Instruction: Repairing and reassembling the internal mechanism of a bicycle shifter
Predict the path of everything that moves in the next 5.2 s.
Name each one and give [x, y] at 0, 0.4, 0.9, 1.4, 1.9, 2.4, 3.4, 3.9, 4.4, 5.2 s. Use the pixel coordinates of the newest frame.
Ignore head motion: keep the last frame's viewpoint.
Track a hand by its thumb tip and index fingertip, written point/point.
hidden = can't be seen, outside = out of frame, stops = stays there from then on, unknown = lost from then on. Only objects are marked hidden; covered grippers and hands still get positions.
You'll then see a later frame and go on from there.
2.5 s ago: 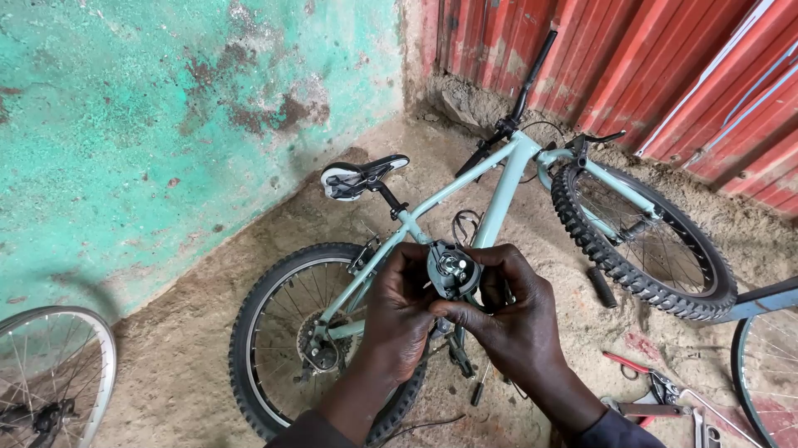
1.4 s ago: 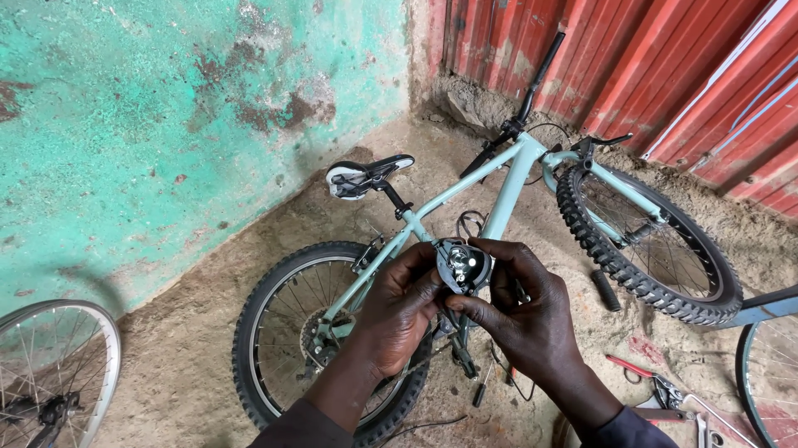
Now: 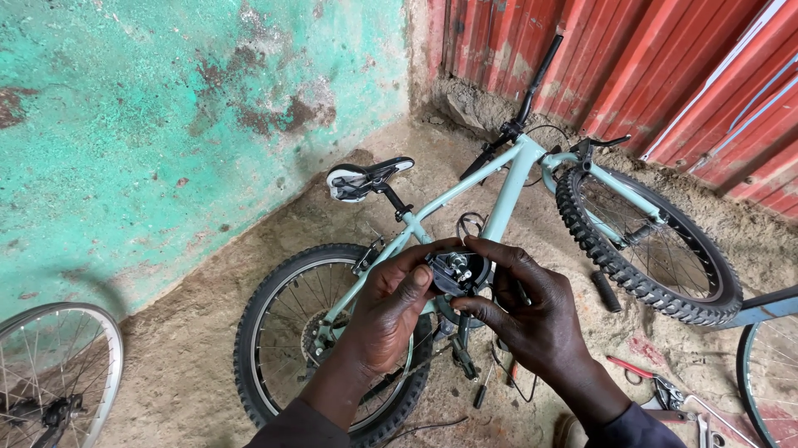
black bicycle shifter body: [454, 270] [452, 267] [424, 247] [422, 247] [444, 258] [446, 259] [447, 261] [445, 267] [447, 263] [434, 266]
small silver metal ratchet plate: hidden hidden [481, 263] [476, 257] [469, 251] [459, 256] [461, 259] [455, 265] [453, 260] [443, 267]
left hand: [428, 273]/[457, 247] [442, 280]/[451, 245] [411, 254]/[416, 250] [406, 253]/[411, 248] [429, 266]/[433, 242] [437, 271]/[435, 240] [442, 272]/[441, 239] [431, 269]/[440, 242] stops
right hand: [457, 311]/[470, 244] [458, 307]/[466, 240] [489, 287]/[480, 247] [498, 270]/[489, 255] [489, 259]/[488, 247] [470, 268]/[473, 253] [463, 274]/[471, 254] [464, 285]/[466, 263] [462, 289]/[471, 275] [455, 299]/[453, 273]

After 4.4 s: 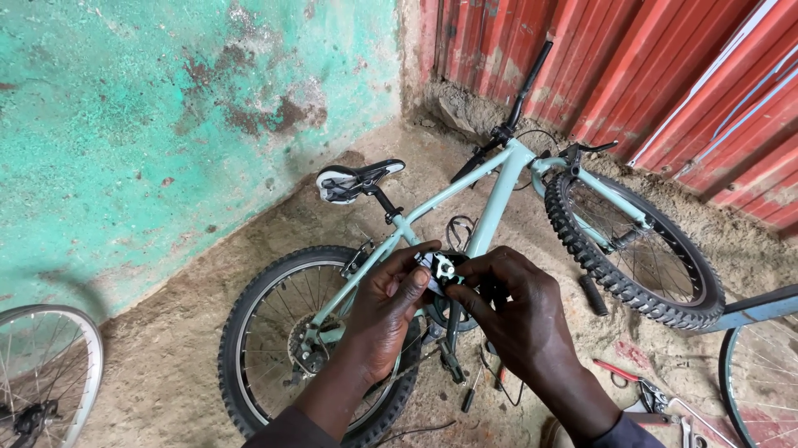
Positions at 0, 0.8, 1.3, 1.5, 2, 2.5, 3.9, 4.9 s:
black bicycle shifter body: [439, 270] [426, 273] [424, 266] [425, 266] [433, 260] [433, 267] [440, 272] [427, 288]
left hand: [430, 278]/[434, 246] [427, 279]/[430, 249] [424, 277]/[421, 263] [429, 278]/[425, 260] [440, 291]/[431, 238] [440, 301]/[426, 246] [444, 302]/[438, 249] [429, 277]/[437, 270]
right hand: [454, 297]/[463, 283] [447, 306]/[445, 280] [449, 307]/[453, 296] [453, 303]/[455, 293] [459, 301]/[461, 291] [462, 298]/[465, 290] [467, 296]/[464, 276] [479, 284]/[462, 287]

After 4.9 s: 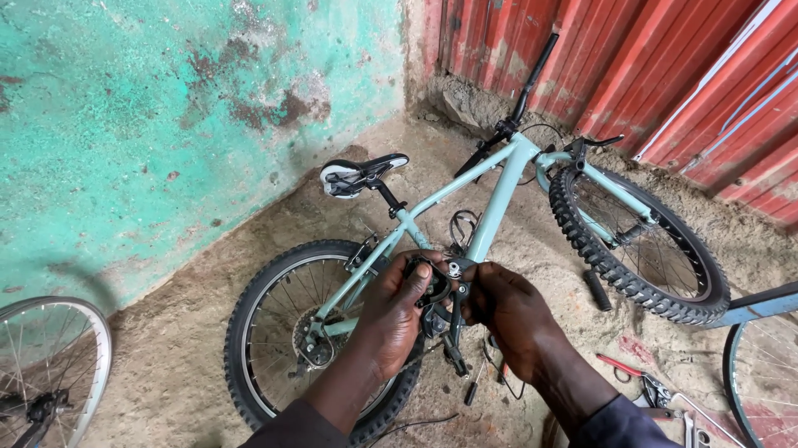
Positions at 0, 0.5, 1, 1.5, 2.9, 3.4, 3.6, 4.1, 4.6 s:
black bicycle shifter body: [429, 280] [423, 270] [436, 271] [435, 274] [449, 263] [453, 263] [455, 262] [456, 273] [453, 277]
left hand: [430, 269]/[439, 262] [428, 266]/[428, 248] [423, 267]/[424, 270] [424, 270]/[428, 257] [436, 276]/[436, 250] [445, 290]/[437, 256] [444, 286]/[442, 253] [435, 279]/[446, 259] [434, 281]/[439, 255]
right hand: [480, 276]/[464, 279] [446, 291]/[432, 295] [451, 283]/[440, 292] [451, 286]/[442, 310] [457, 282]/[445, 262] [457, 284]/[449, 263] [442, 302]/[454, 257] [443, 312]/[459, 264] [444, 318]/[458, 257]

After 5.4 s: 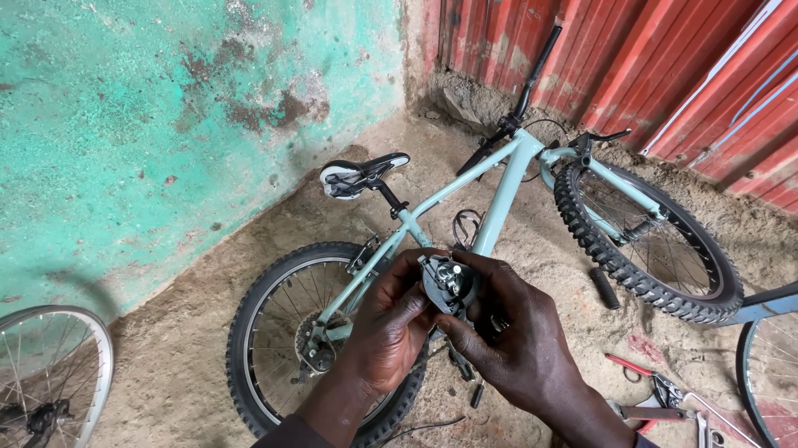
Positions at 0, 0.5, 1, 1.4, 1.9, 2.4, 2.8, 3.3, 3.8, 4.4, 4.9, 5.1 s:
black bicycle shifter body: [448, 283] [451, 281] [450, 282] [461, 280] [444, 269] [452, 295] [454, 296] [449, 291] [453, 290] [436, 272] [437, 267] [442, 272]
left hand: [434, 292]/[440, 255] [435, 288]/[443, 262] [430, 285]/[437, 254] [441, 295]/[446, 299] [446, 295]/[436, 247] [444, 319]/[467, 277] [451, 325]/[457, 266] [453, 313]/[451, 260] [438, 289]/[456, 263] [418, 269]/[448, 254] [429, 281]/[445, 251] [448, 293]/[450, 251]
right hand: [447, 327]/[456, 259] [449, 326]/[457, 263] [442, 319]/[467, 261] [451, 317]/[470, 273] [489, 281]/[474, 279] [478, 283]/[449, 290] [479, 281]/[445, 284] [479, 274]/[449, 294] [479, 274]/[446, 275] [478, 275]/[454, 282] [452, 291]/[457, 276] [452, 293]/[455, 283]

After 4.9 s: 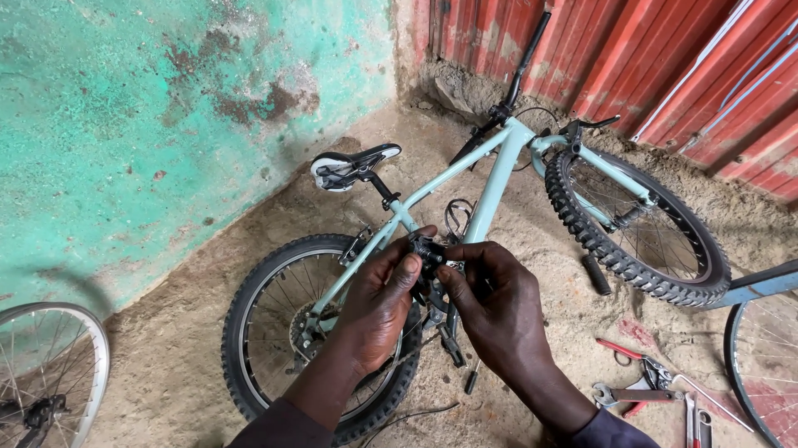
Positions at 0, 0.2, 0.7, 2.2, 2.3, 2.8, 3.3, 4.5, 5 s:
black bicycle shifter body: [426, 253] [433, 258] [439, 261] [439, 260] [438, 261] [437, 262] [433, 259] [440, 269] [437, 262]
left hand: [417, 266]/[435, 237] [437, 278]/[440, 237] [450, 283]/[449, 241] [445, 282]/[451, 250] [451, 283]/[453, 245] [449, 284]/[448, 239] [445, 280]/[443, 238] [456, 296]/[444, 243] [448, 287]/[446, 247]

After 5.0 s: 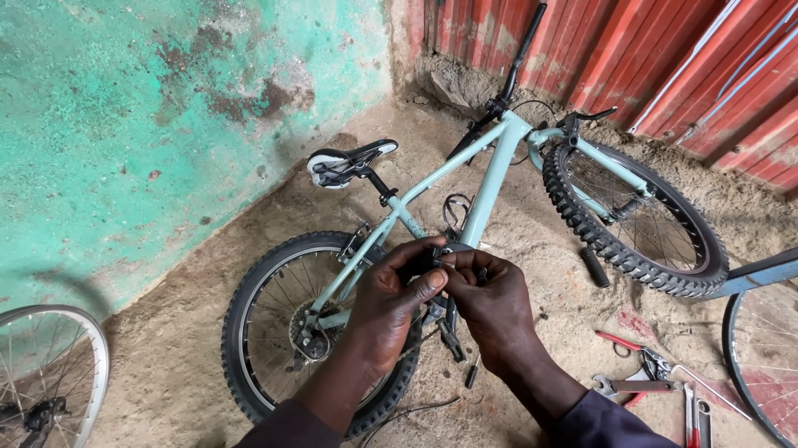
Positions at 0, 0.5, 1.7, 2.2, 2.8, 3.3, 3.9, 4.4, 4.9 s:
black bicycle shifter body: [433, 259] [424, 259] [429, 261] [430, 261] [420, 264] [425, 283] [426, 248] stops
left hand: [444, 283]/[441, 244] [422, 270]/[433, 237] [410, 254]/[419, 269] [424, 270]/[428, 260] [394, 251]/[400, 276] [419, 261]/[431, 285] [419, 272]/[427, 286] [421, 266]/[433, 244] [424, 270]/[432, 262]
right hand: [441, 277]/[441, 269] [434, 279]/[433, 272] [443, 275]/[453, 269] [443, 276]/[443, 282] [450, 271]/[449, 248] [440, 289]/[439, 271] [430, 279]/[444, 246] [434, 282]/[451, 254] [440, 274]/[445, 249]

